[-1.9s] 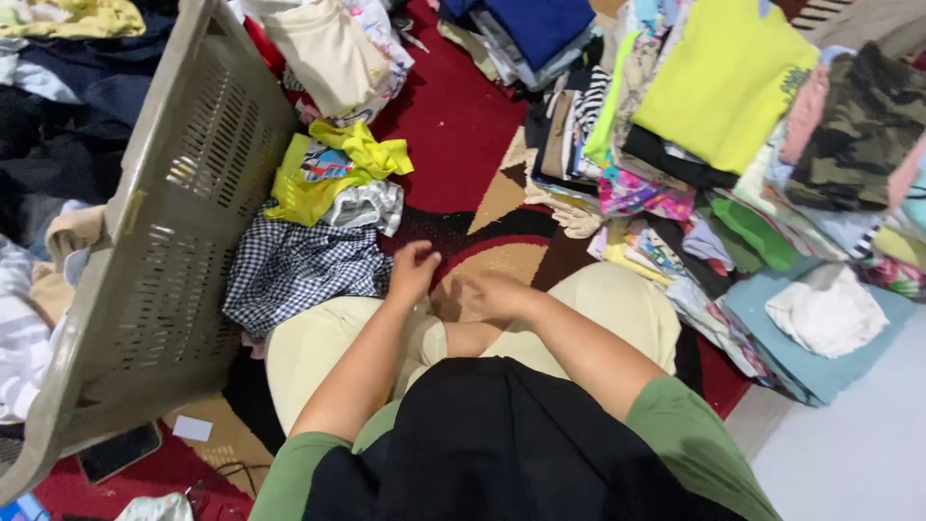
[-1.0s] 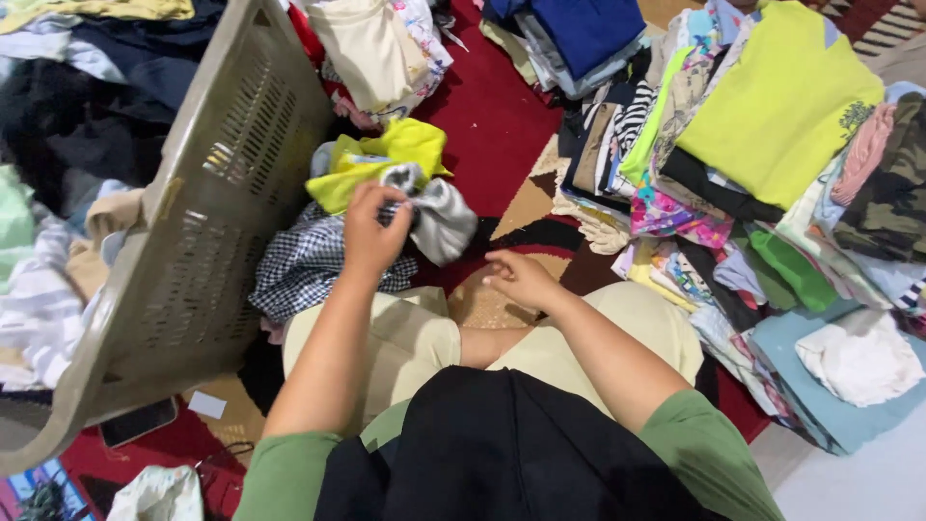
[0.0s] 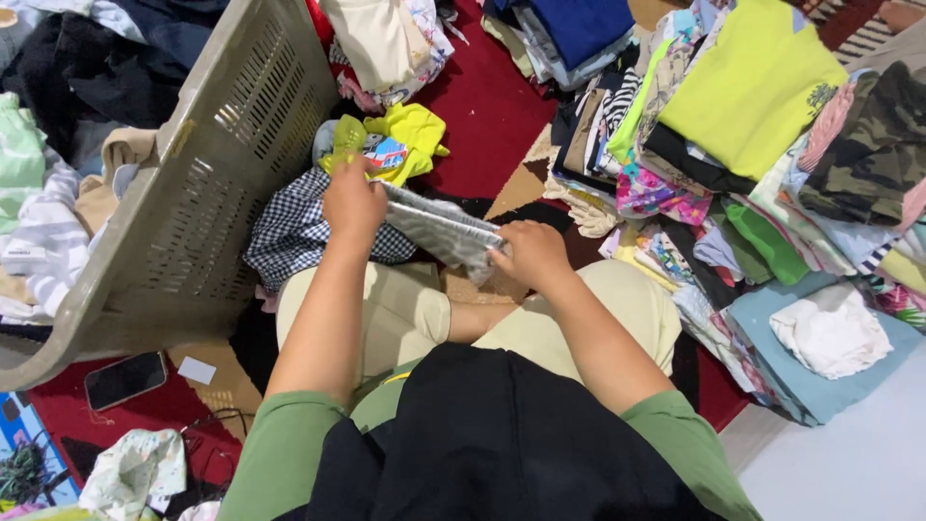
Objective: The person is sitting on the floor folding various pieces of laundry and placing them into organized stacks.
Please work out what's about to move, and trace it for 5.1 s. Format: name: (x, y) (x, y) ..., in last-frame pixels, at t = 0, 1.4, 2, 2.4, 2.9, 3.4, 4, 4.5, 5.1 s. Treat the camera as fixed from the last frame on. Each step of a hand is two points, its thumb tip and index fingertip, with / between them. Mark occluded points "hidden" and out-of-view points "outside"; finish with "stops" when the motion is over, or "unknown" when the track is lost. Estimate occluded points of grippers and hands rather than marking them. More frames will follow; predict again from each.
grey and white striped shorts: (441, 234) (476, 213) (489, 215) (475, 235) (480, 238) (473, 248) (486, 161) (489, 237) (482, 221)
left hand: (374, 186)/(372, 175) (451, 222)/(454, 229) (435, 222)/(444, 214) (443, 238)/(425, 208) (431, 223)/(440, 221) (414, 242)/(418, 232) (435, 210)/(442, 187) (456, 275)/(452, 275) (450, 229)/(427, 220)
right hand: (491, 250)/(499, 242) (509, 236)/(502, 231) (526, 236)/(536, 215) (537, 222)/(528, 220) (534, 227)/(529, 241) (527, 238)/(542, 239) (541, 208)/(539, 204) (534, 271)/(533, 265) (509, 217)/(544, 215)

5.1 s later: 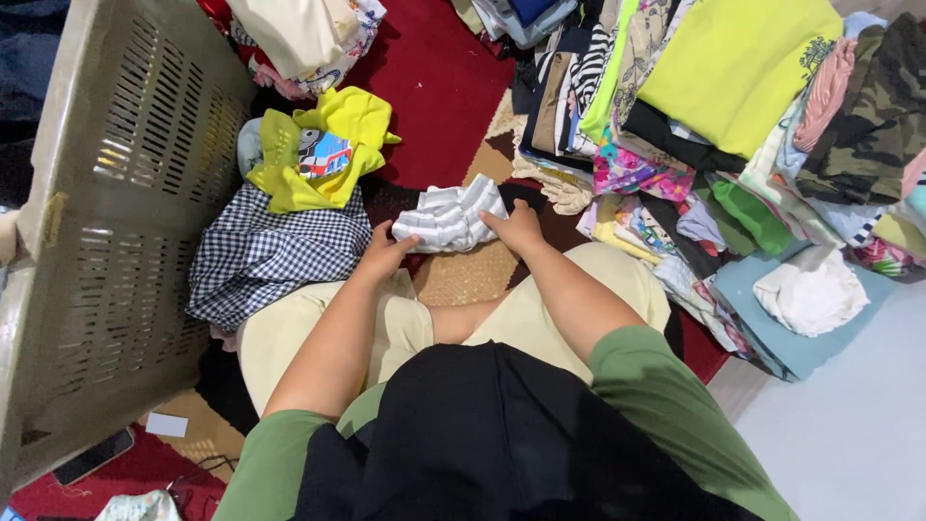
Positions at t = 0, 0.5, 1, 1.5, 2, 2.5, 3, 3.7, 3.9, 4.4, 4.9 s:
grey and white striped shorts: (450, 217) (464, 213) (838, 248) (860, 286) (837, 293) (839, 301) stops
yellow T-shirt with train print: (321, 151) (321, 151) (321, 151) (321, 151) (321, 151) (321, 151) (321, 151) (378, 183) (393, 209) (420, 207) (455, 238)
navy and white checkered garment: (275, 249) (275, 249) (275, 249) (275, 249) (275, 249) (244, 260) stops
left hand: (416, 234)/(389, 222) (423, 241)/(405, 233) (414, 245)/(399, 235) (419, 247)/(405, 233) (411, 243)/(393, 219) (223, 235)/(227, 253) (350, 210)/(311, 176) (470, 274)/(476, 267) (496, 311)/(497, 308) (447, 286)/(456, 262) (445, 279)/(451, 268)
right hand: (480, 214)/(516, 203) (482, 214)/(487, 191) (874, 308)/(911, 254) (854, 303)/outside (783, 260)/(832, 260) (771, 245)/(771, 239) (481, 281)/(480, 270) (472, 237)/(463, 227) (466, 289)/(466, 248) (481, 230)/(480, 229) (448, 343)/(489, 262)

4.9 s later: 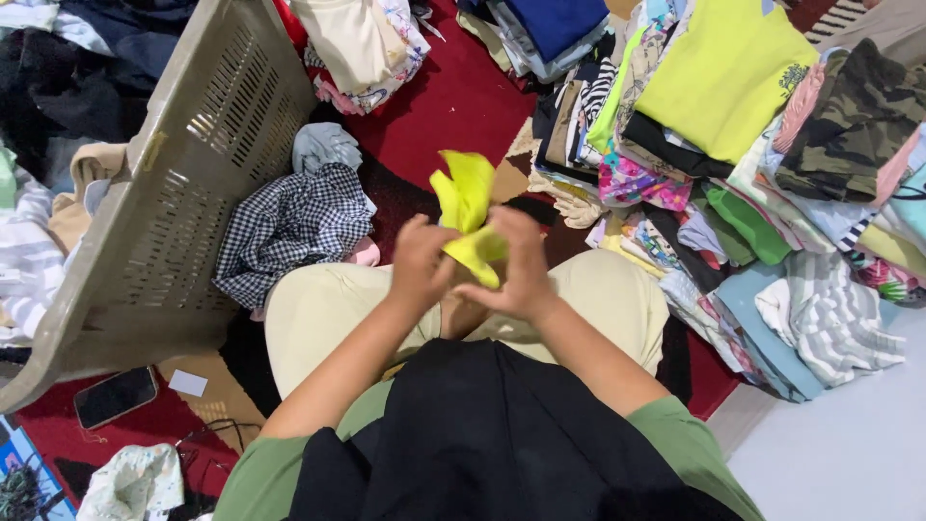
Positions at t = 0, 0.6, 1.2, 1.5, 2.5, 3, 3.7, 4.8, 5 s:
yellow T-shirt with train print: (467, 214) (517, 267) (456, 126) (446, 136) (449, 173) (451, 176) (449, 174) (454, 209) (452, 202)
left hand: (455, 250)/(461, 239) (426, 260)/(438, 248) (292, 113)/(282, 78) (335, 209)/(340, 196) (364, 199)/(350, 186) (348, 248)/(325, 197) (358, 201)/(350, 204) (399, 266)/(387, 250) (403, 218)/(392, 230)
right hand: (451, 294)/(491, 220) (572, 258)/(579, 237) (628, 91)/(624, 73) (585, 191)/(577, 177) (548, 223)/(564, 214) (541, 217)/(553, 218) (541, 225)/(554, 228) (534, 236)/(534, 222) (534, 199)/(530, 196)

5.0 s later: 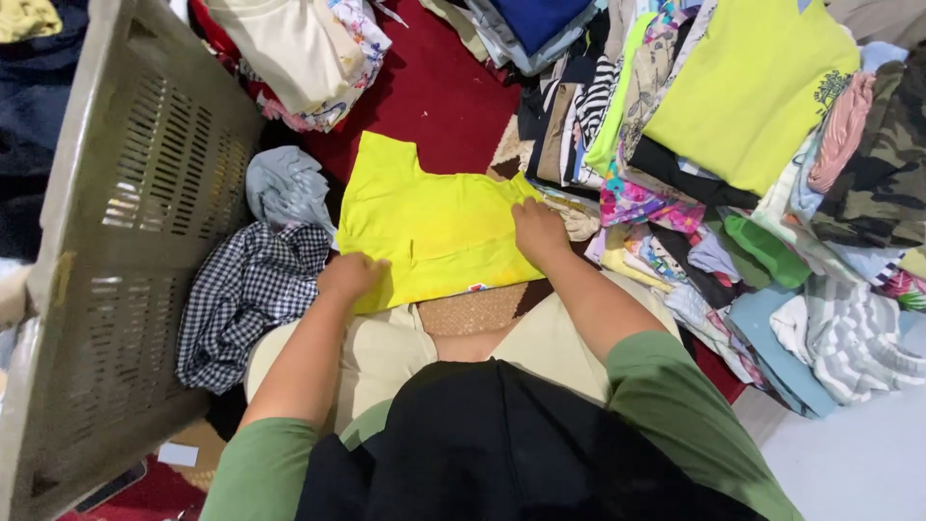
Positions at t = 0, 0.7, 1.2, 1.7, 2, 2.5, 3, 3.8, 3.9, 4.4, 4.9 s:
yellow T-shirt with train print: (434, 232) (447, 230) (454, 255) (455, 253) (455, 257) (454, 253) (471, 253) (427, 257) (429, 255) (429, 238) (745, 282)
left hand: (382, 263)/(371, 272) (372, 174)/(373, 165) (377, 267)/(361, 232) (372, 263)/(363, 239) (362, 269)/(368, 262) (371, 262)/(363, 238) (314, 248)/(316, 235) (392, 287)/(368, 281) (400, 286)/(389, 283) (336, 234)/(353, 237) (344, 249)/(350, 251)
right hand: (525, 223)/(520, 218) (521, 203)/(517, 195) (553, 229)/(535, 230) (552, 238)/(553, 226) (528, 234)/(574, 213) (535, 241)/(553, 228) (558, 236)/(572, 227) (411, 320)/(399, 270) (409, 321)/(396, 269) (430, 234)/(434, 225) (806, 332)/(793, 287)

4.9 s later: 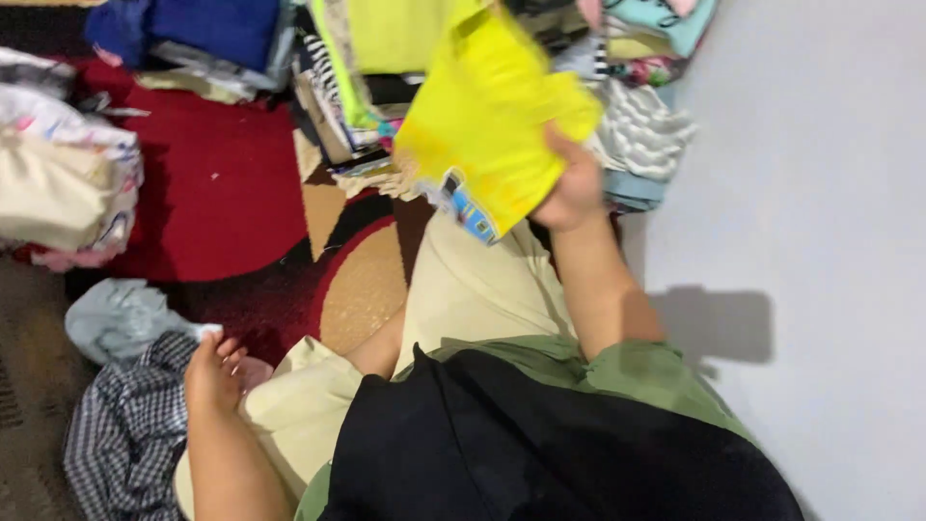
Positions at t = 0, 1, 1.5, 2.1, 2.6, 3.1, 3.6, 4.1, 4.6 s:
yellow T-shirt with train print: (492, 123) (632, 96) (627, 93) (640, 118) (635, 130) stops
light blue baby T-shirt: (123, 318) (123, 318) (123, 318) (123, 318) (123, 318) (109, 318) (152, 308) (261, 321) (297, 285)
left hand: (209, 332)/(222, 330) (210, 322)/(212, 324) (216, 325)/(216, 326) (230, 323)/(222, 328) (238, 333)/(227, 333) (229, 349)/(213, 329) (207, 311)/(198, 306) (228, 373)/(198, 326) (83, 387)/(85, 335)
right hand: (544, 126)/(520, 102) (664, 117)/(652, 99) (670, 103)/(674, 110) (578, 107)/(611, 81) (384, 270)/(365, 228) (373, 311)/(352, 291) (329, 299)/(309, 273) (313, 390)/(257, 302) (361, 236)/(338, 228)

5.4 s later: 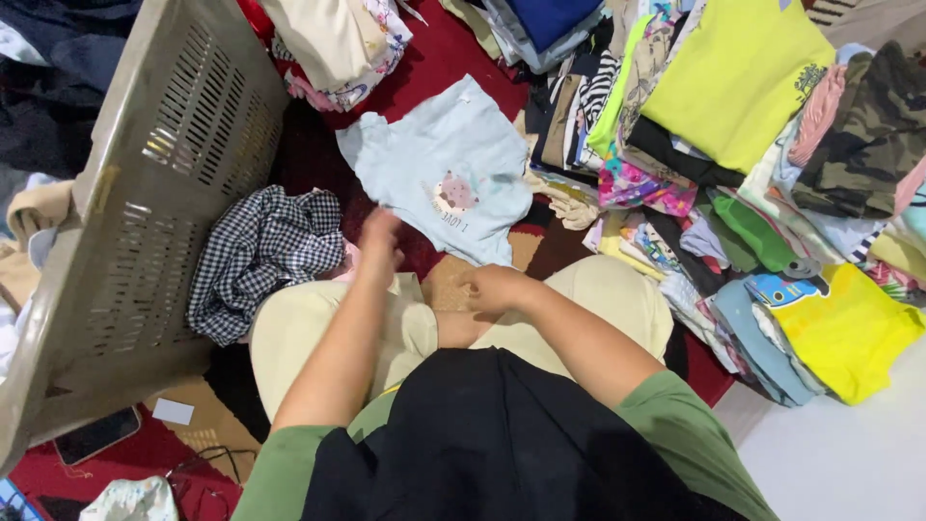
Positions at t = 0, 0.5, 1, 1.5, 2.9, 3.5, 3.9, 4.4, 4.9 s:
light blue baby T-shirt: (441, 169) (441, 167) (448, 177) (486, 343) (440, 162) (437, 167) (435, 216) (410, 232) (424, 205)
left hand: (399, 216)/(389, 209) (469, 297)/(479, 275) (404, 232)/(407, 191) (358, 361)/(372, 363) (395, 236)/(382, 223) (345, 213)/(348, 214) (361, 241)/(358, 207) (274, 192)/(277, 163) (359, 282)/(338, 252)
right hand: (469, 305)/(460, 288) (502, 214)/(512, 197) (528, 201)/(530, 203) (612, 316)/(595, 281) (517, 206)/(518, 207) (519, 205)/(521, 200) (543, 248)/(534, 236) (561, 170)/(554, 154) (528, 239)/(522, 235)

